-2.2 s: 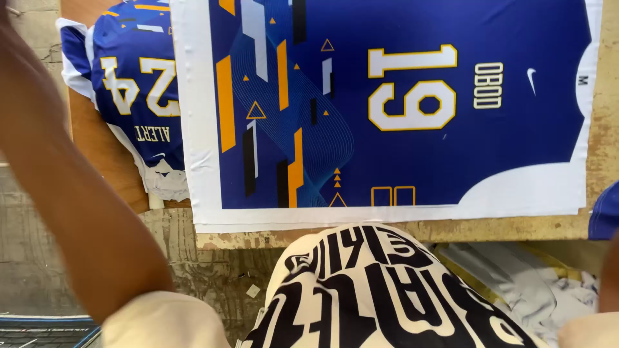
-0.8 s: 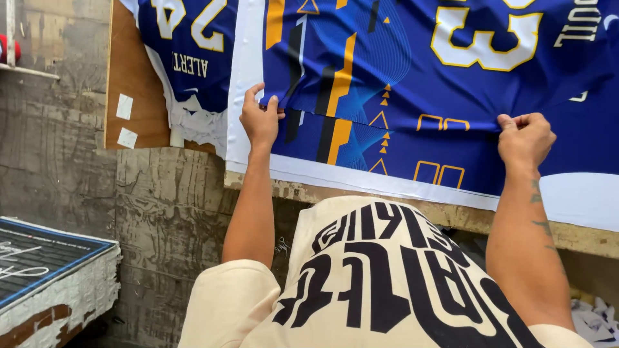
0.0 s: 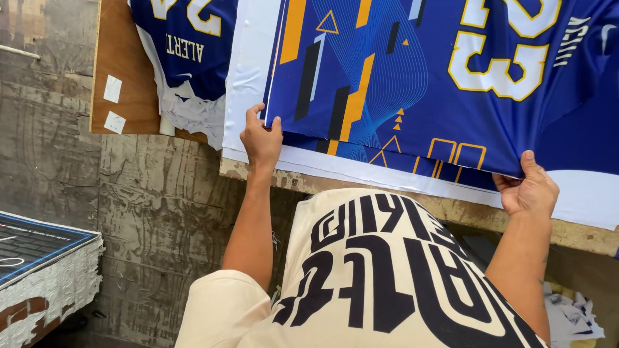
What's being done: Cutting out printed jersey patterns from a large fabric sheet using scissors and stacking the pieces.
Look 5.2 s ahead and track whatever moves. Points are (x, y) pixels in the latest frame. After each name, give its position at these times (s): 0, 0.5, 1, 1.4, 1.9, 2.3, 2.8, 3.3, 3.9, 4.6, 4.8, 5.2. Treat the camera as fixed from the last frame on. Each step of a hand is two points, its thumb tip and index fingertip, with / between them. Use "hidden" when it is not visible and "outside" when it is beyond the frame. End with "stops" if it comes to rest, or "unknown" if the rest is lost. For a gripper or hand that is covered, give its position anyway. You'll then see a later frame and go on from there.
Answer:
blue jersey panel number 23: (435, 68) (427, 84) (417, 94) (408, 115) (406, 119) (404, 120) (416, 93) (437, 58) (436, 48) (450, 47) (460, 42) (452, 44)
left hand: (276, 118)/(265, 106) (269, 133)/(256, 123) (266, 131)/(253, 121) (260, 132)/(249, 124) (259, 132)/(249, 125) (260, 130)/(249, 127) (266, 63)/(263, 69) (314, 29)/(304, 12) (318, 33)/(309, 12) (315, 41)/(308, 17) (315, 39)/(304, 16) (378, 77)/(385, 58)
right hand: (528, 147)/(528, 157) (519, 168)/(523, 180) (507, 172)/(512, 182) (504, 174)/(508, 184) (500, 175)/(501, 185) (497, 176)/(497, 186) (521, 157)/(522, 168) (565, 59)/(574, 71) outside outside outside outside

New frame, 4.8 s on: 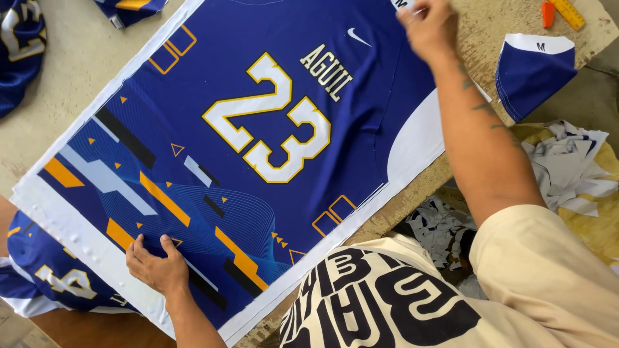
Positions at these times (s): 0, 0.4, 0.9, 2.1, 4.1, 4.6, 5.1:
blue jersey panel number 23: (237, 140) (235, 145) (230, 171) (262, 188) stops
left hand: (163, 238)/(141, 236) (219, 222)/(206, 213) (373, 216)/(379, 193) (246, 312)/(212, 336) (423, 149)/(409, 138) unknown
right hand: (399, 10)/(409, 14) (397, 45)/(416, 31) (401, 119)/(420, 112) unknown

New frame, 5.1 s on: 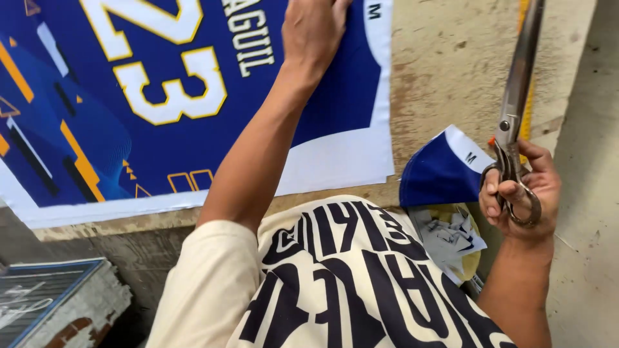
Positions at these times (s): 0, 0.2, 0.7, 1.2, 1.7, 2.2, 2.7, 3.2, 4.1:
blue jersey panel number 23: (126, 82) (125, 73) (118, 66) (61, 70) stops
large metal tailor scissors: (508, 121) (518, 108) (525, 89) (517, 97) (322, 179) (171, 242) (101, 285) (75, 244) (50, 218)
left hand: outside/(331, 4) (344, 4)/(330, 10) (338, 4)/(332, 15) (337, 11)/(328, 5) (88, 148)/(80, 141) (22, 206)/(7, 199) (38, 198)/(9, 178) (51, 198)/(9, 172) (43, 204)/outside
right hand: (506, 186)/(516, 143) (515, 170)/(528, 128) (527, 147)/(530, 107) (517, 152)/(524, 106) (447, 141)/(425, 131) (165, 299)/(194, 243) (92, 321)/(116, 284) (59, 283)/(89, 252) (42, 252)/(58, 225)

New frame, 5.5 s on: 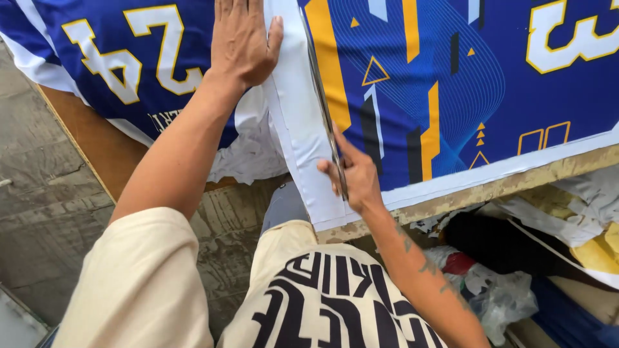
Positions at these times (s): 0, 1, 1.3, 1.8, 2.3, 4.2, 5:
large metal tailor scissors: (326, 116) outside outside (281, 16) (581, 274) (593, 184) (567, 165)
white fabric strip: (295, 106) (295, 106) (295, 106) (292, 91) (316, 201) hidden hidden
left hand: (280, 17)/outside (279, 22)/outside (278, 19)/outside (281, 18)/outside (396, 220)/(396, 209) unknown
right hand: (319, 166)/(336, 124) (281, 18)/outside outside (285, 84)/(306, 16) (560, 303)/(576, 278) (589, 227)/(599, 195) (559, 207)/(566, 184)

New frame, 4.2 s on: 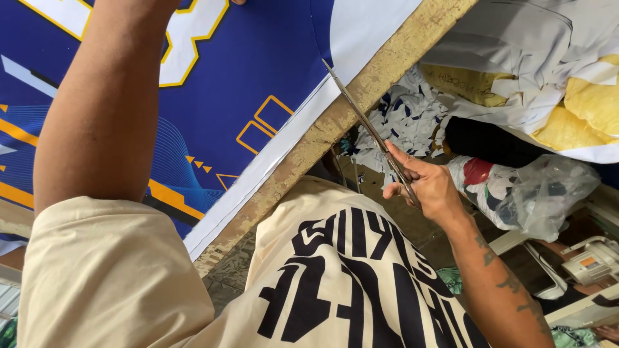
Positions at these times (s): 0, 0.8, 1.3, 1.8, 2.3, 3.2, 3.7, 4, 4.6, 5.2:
large metal tailor scissors: (377, 140) (338, 134) (317, 114) (308, 92) (321, 12) outside outside outside outside outside
right hand: (386, 195)/(390, 149) (331, 196)/(349, 155) (313, 168)/(325, 137) (290, 139)/(314, 103) (286, 68)/(328, 33) outside outside outside outside outside

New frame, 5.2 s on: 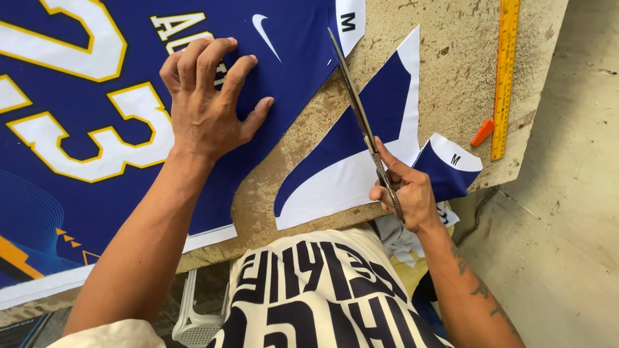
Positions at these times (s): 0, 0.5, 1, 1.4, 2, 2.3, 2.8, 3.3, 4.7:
large metal tailor scissors: (368, 135) (345, 129) (330, 118) (330, 105) (398, 22) (394, 16) outside outside outside
left hand: (271, 94)/(252, 62) (269, 93)/(250, 60) (264, 88)/(246, 55) (264, 90)/(246, 56) (278, 96)/(248, 58) (278, 96)/(249, 59) (270, 93)/(245, 55) (267, 96)/(241, 56) outside
right hand: (369, 192)/(379, 143) (337, 186)/(357, 135) (319, 174)/(342, 119) (329, 150)/(342, 118) (442, 90)/(417, 28) (436, 81)/(416, 22) (381, 36)/outside (331, 1)/outside (187, 44)/outside

